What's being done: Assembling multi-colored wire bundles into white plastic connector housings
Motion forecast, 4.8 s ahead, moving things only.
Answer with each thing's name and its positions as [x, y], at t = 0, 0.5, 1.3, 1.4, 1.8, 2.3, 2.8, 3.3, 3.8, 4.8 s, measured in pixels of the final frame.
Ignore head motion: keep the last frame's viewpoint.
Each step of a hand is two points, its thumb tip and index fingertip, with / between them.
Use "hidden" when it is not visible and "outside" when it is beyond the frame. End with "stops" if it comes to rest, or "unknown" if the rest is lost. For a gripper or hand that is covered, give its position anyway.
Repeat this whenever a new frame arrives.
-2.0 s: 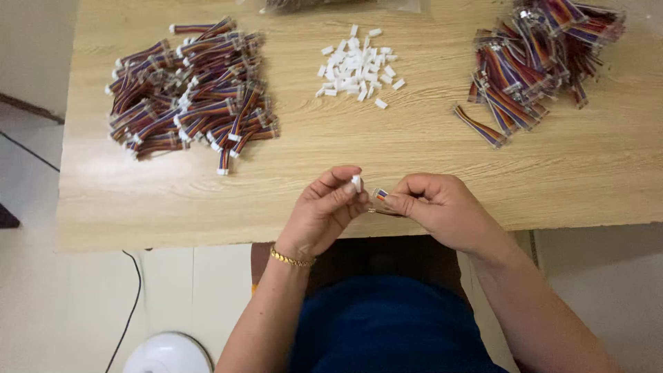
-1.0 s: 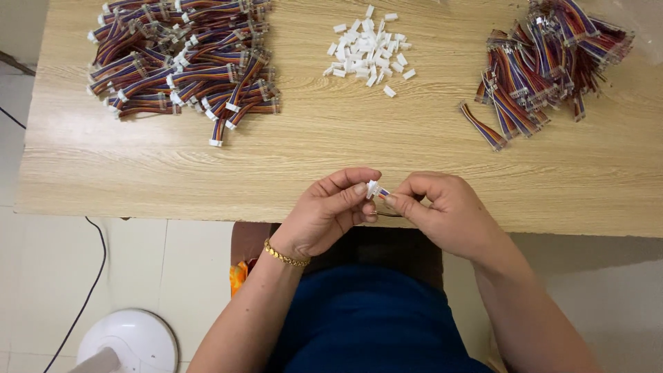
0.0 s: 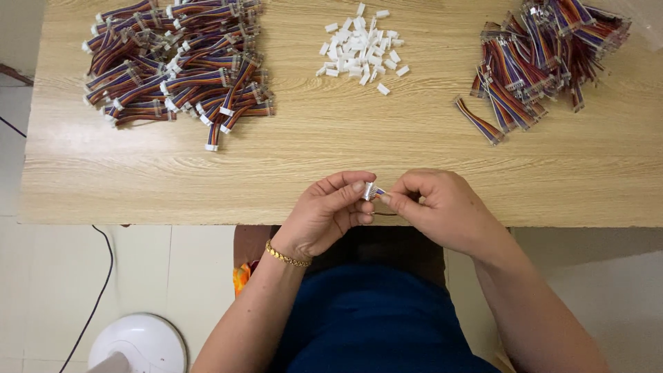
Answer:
white plastic connector housing: [369, 191] [370, 192] [369, 191] [369, 190] [367, 189] [369, 186] [368, 176] [365, 150] [358, 133] [350, 124]
multi-colored wire bundle: [384, 197] [383, 197] [385, 196] [384, 196] [384, 194] [386, 191] [384, 180] [381, 156] [374, 139] [362, 131]
left hand: [362, 185]/[373, 178] [365, 187]/[374, 179] [366, 188]/[372, 178] [365, 187]/[372, 178] [364, 188]/[370, 178] [366, 184]/[372, 177] [369, 174]/[373, 170] [364, 150]/[369, 145] [355, 136]/[361, 130] [348, 124]/[354, 119]
right hand: [388, 199]/[395, 208] [385, 201]/[394, 211] [388, 197]/[398, 209] [387, 196]/[399, 207] [386, 193]/[391, 202] [387, 191]/[393, 198] [387, 178]/[397, 185] [387, 152]/[396, 161] [376, 133]/[387, 142] [361, 120]/[370, 132]

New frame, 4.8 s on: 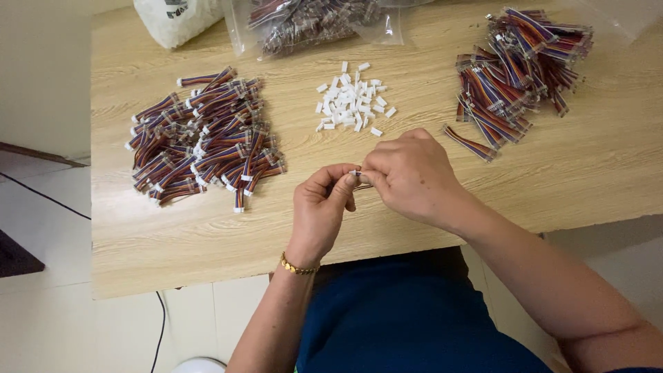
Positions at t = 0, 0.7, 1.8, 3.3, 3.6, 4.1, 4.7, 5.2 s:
white plastic connector housing: [353, 175] [335, 150] [353, 160] [356, 177] stops
multi-colored wire bundle: [365, 180] [372, 157] [377, 166] [372, 176] stops
right hand: [362, 172]/[371, 180] [375, 161]/[371, 140] [371, 173]/[373, 176] [373, 185]/[383, 192] [374, 183]/[383, 193] [373, 179]/[389, 197] [375, 182]/[392, 199] [376, 183]/[385, 194]

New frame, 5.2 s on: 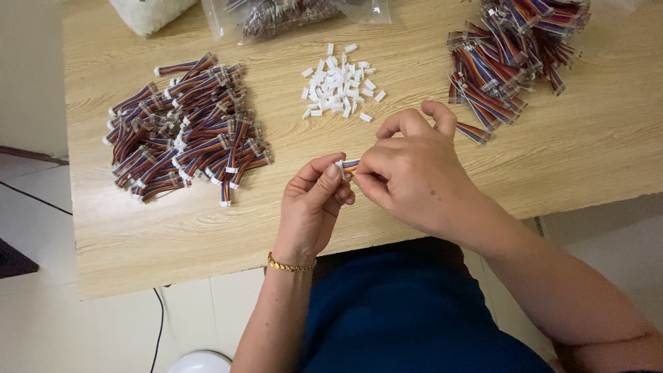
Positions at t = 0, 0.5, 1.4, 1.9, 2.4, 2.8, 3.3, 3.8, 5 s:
white plastic connector housing: [341, 169] [340, 166] [328, 157] [184, 134] hidden hidden hidden hidden hidden
multi-colored wire bundle: [353, 167] [354, 165] [344, 158] [205, 131] hidden hidden hidden hidden hidden
multi-colored wire bundle: [469, 131] [469, 131] [469, 131] [464, 128] [410, 149] [375, 168] [380, 172] [389, 177] [381, 193]
left hand: [335, 171]/[341, 159] [340, 170]/[341, 157] [329, 162]/[330, 155] [187, 138]/[177, 140] [382, 169]/[376, 136] [380, 170]/[385, 169] [377, 173]/[384, 178] [368, 184]/[374, 196] [377, 188]/[376, 193]
right hand: [360, 171]/[370, 182] [355, 172]/[362, 175] [340, 173]/[344, 164] [471, 145]/[481, 129] [424, 151]/[424, 150] [396, 165]/[392, 146] [397, 164]/[391, 152] [416, 163]/[408, 136] [384, 191]/[395, 191]

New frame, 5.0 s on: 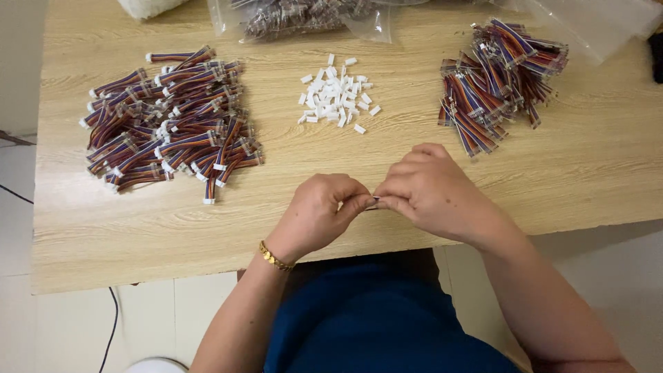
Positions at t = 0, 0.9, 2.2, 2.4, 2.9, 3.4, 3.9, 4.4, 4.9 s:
multi-colored wire bundle: [376, 202] [401, 168] [371, 190] [363, 193] [356, 196] [360, 196] stops
white plastic connector housing: [359, 128] [359, 128] [347, 183] [345, 185] stops
left hand: [371, 198]/[369, 202] [363, 139]/[360, 131] [340, 175]/[354, 170] [336, 177]/[350, 171] [332, 181]/[346, 174] [335, 181]/[348, 175] stops
right hand: [377, 201]/[386, 202] [396, 172]/[397, 177] [370, 190]/[377, 198] [365, 194]/[369, 203] [359, 196]/[364, 205] [361, 194]/[372, 204] [366, 196]/[374, 206] stops

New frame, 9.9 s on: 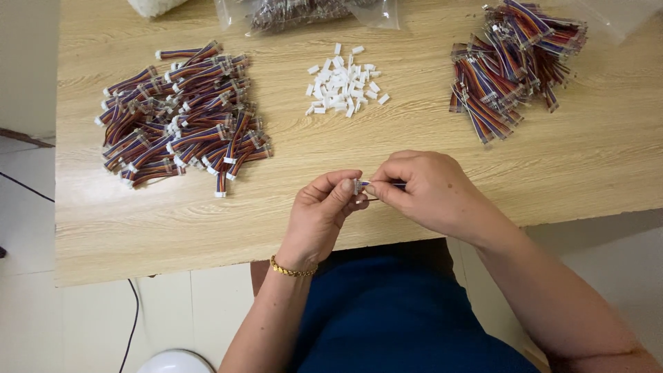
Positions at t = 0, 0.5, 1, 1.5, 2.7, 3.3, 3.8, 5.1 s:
multi-colored wire bundle: [374, 188] [373, 188] [374, 189] [370, 184] [371, 184] [367, 168] [373, 159] [374, 163]
white plastic connector housing: [355, 186] [354, 187] [357, 186] [356, 181] [358, 180] [343, 162] [340, 149] [348, 154]
left hand: [348, 182]/[358, 173] [347, 182]/[356, 174] [349, 182]/[357, 174] [350, 179]/[356, 169] [356, 182]/[359, 174] [340, 163]/[344, 157] [355, 166]/[357, 162] [355, 167]/[359, 167]
right hand: [376, 186]/[379, 192] [372, 188]/[380, 194] [373, 186]/[383, 194] [369, 182]/[376, 189] [369, 181]/[382, 189] [366, 172]/[368, 180] [374, 164]/[375, 168] [366, 166]/[366, 169]

